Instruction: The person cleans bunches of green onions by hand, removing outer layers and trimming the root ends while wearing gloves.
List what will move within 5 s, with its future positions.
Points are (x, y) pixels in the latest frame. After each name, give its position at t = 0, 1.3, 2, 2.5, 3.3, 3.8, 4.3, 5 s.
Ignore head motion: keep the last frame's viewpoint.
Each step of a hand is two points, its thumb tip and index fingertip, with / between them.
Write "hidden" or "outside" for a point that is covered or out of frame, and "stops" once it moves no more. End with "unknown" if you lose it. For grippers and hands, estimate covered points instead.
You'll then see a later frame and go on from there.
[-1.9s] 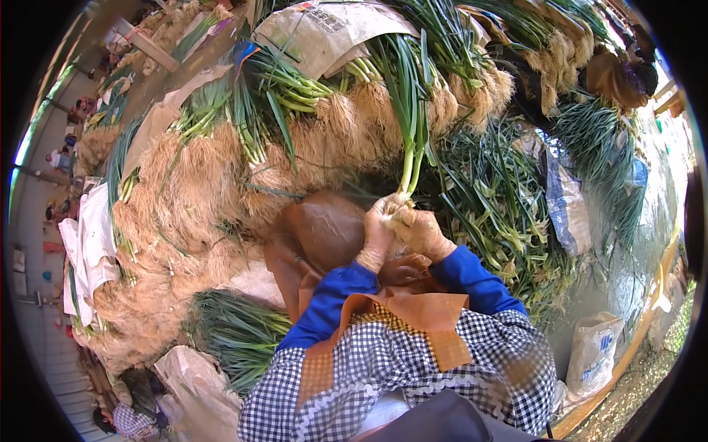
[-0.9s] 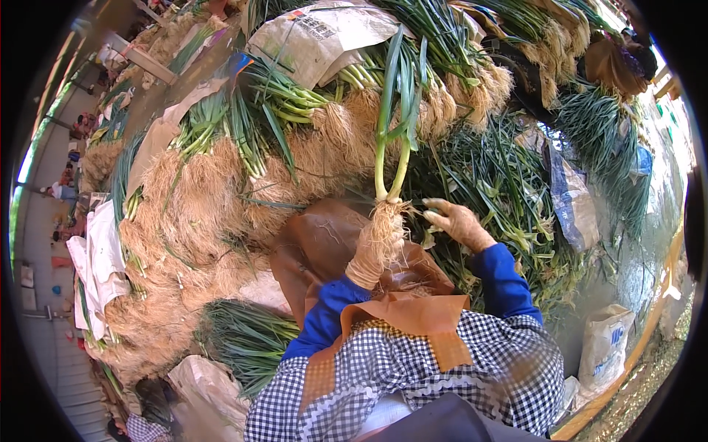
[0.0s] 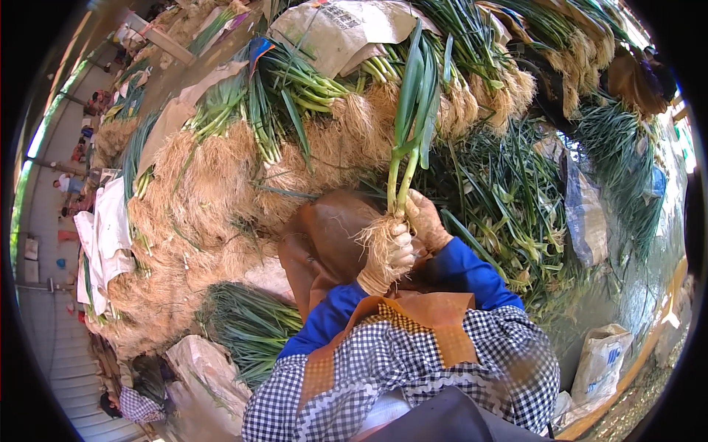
bunch of green onions: (407, 149) (426, 132) (300, 140) (268, 168) (329, 174) (327, 174) (338, 164) (329, 177)
bunch of green onions: hidden (421, 91) (422, 86) (392, 125) (399, 149) (390, 142) (405, 134) (390, 144)
left hand: (386, 225)/(388, 234) (418, 203)/(422, 197) (317, 206)/(327, 189) (338, 193)/(334, 187) (409, 213)/(409, 206) (401, 215)/(403, 211) (407, 210)/(406, 207) (400, 208)/(403, 206)
right hand: (398, 203)/(394, 206) (441, 179)/(434, 190) (406, 89)/(411, 91) (410, 152)/(410, 157) (503, 229)/(508, 234) (394, 147)/(400, 153) (395, 139)/(401, 141) (406, 139)/(389, 141)

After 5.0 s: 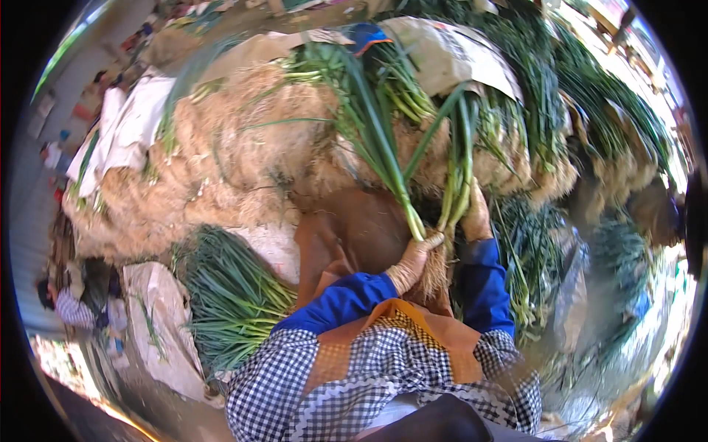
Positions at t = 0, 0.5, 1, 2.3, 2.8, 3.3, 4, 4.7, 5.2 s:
bunch of green onions: (393, 177) (388, 175) (397, 167) (384, 166) (392, 172) (387, 172) (390, 173) (411, 173) (404, 176)
left hand: (440, 234)/(443, 234) (438, 231)/(440, 228) (434, 239)/(438, 241) (423, 230)/(433, 232) (437, 246)/(430, 235) (430, 245)/(429, 235) (435, 236)/(432, 234) (444, 246)/(436, 235) (441, 243)/(436, 234)
right hand: (476, 180)/(460, 174) (527, 303)/(531, 304) (451, 194)/(443, 194) (463, 223)/(451, 218) (439, 213)/(459, 208) (447, 252)/(447, 260) (458, 290)/(458, 298) (436, 199)/(454, 193) (476, 292)/(486, 304)

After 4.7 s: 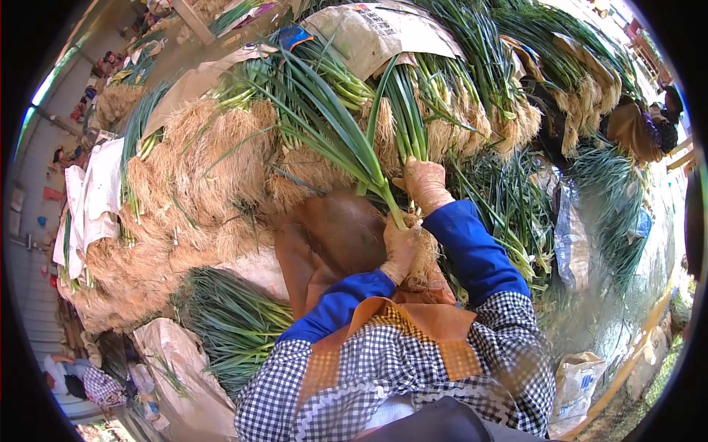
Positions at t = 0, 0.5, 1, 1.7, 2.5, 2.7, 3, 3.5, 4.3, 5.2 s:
bunch of green onions: (363, 164) (358, 169) (358, 169) (347, 166) (340, 172) (347, 171) (343, 174) (350, 174) (358, 179) (332, 176)
bunch of green onions: (413, 149) (417, 159) (415, 154) (413, 158) (403, 161) (404, 162) (402, 159) (408, 168) (411, 170) (453, 150)
left hand: (418, 224)/(407, 215) (415, 221)/(406, 214) (412, 225)/(404, 213) (402, 218)/(403, 208) (387, 228)/(402, 218) (395, 228)/(411, 221) (389, 229)/(408, 222) (402, 231)/(410, 224) (409, 231)/(410, 227) (377, 227)/(394, 221)
right hand: (395, 181)/(411, 169) (460, 260)/(475, 269) (415, 217)/(429, 216) (399, 247)/(408, 246) (412, 192)/(411, 200) (411, 186)/(407, 191) (413, 144)/(403, 147) (405, 201)/(407, 204) (412, 215)/(414, 217) (462, 191)/(459, 193)

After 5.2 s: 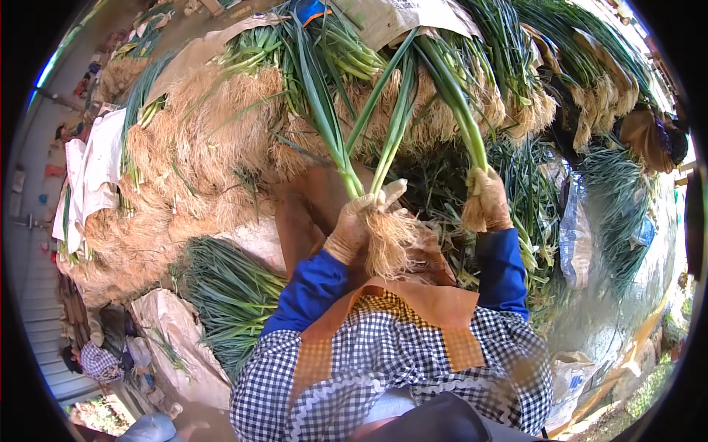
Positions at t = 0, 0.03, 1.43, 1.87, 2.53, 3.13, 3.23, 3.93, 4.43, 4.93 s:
bunch of green onions: (336, 146) (338, 146) (379, 108) (354, 102) (373, 113) (369, 172) (348, 190) (238, 265) (270, 256) (258, 256)
bunch of green onions: (465, 127) (457, 123) (412, 112) (398, 102) (413, 122) (391, 176) (368, 194) (247, 243) (272, 247) (259, 245)
left hand: (381, 201)/(399, 196) (383, 201)/(402, 191) (436, 170)/(439, 164) (398, 136)/(413, 136) (432, 198)/(446, 182) (400, 272)/(405, 252) (370, 299)/(371, 275) (304, 307)/(298, 288) (315, 253)/(315, 249) (301, 259)/(297, 261)
right hand: (471, 171)/(468, 172) (460, 173)/(457, 173) (455, 246)/(450, 236) (470, 221)/(469, 206) (455, 226)/(455, 210) (430, 126)/(409, 131) (401, 116)/(380, 120) (127, 113)/(126, 113) (169, 115)/(178, 116) (286, 260)/(286, 241)

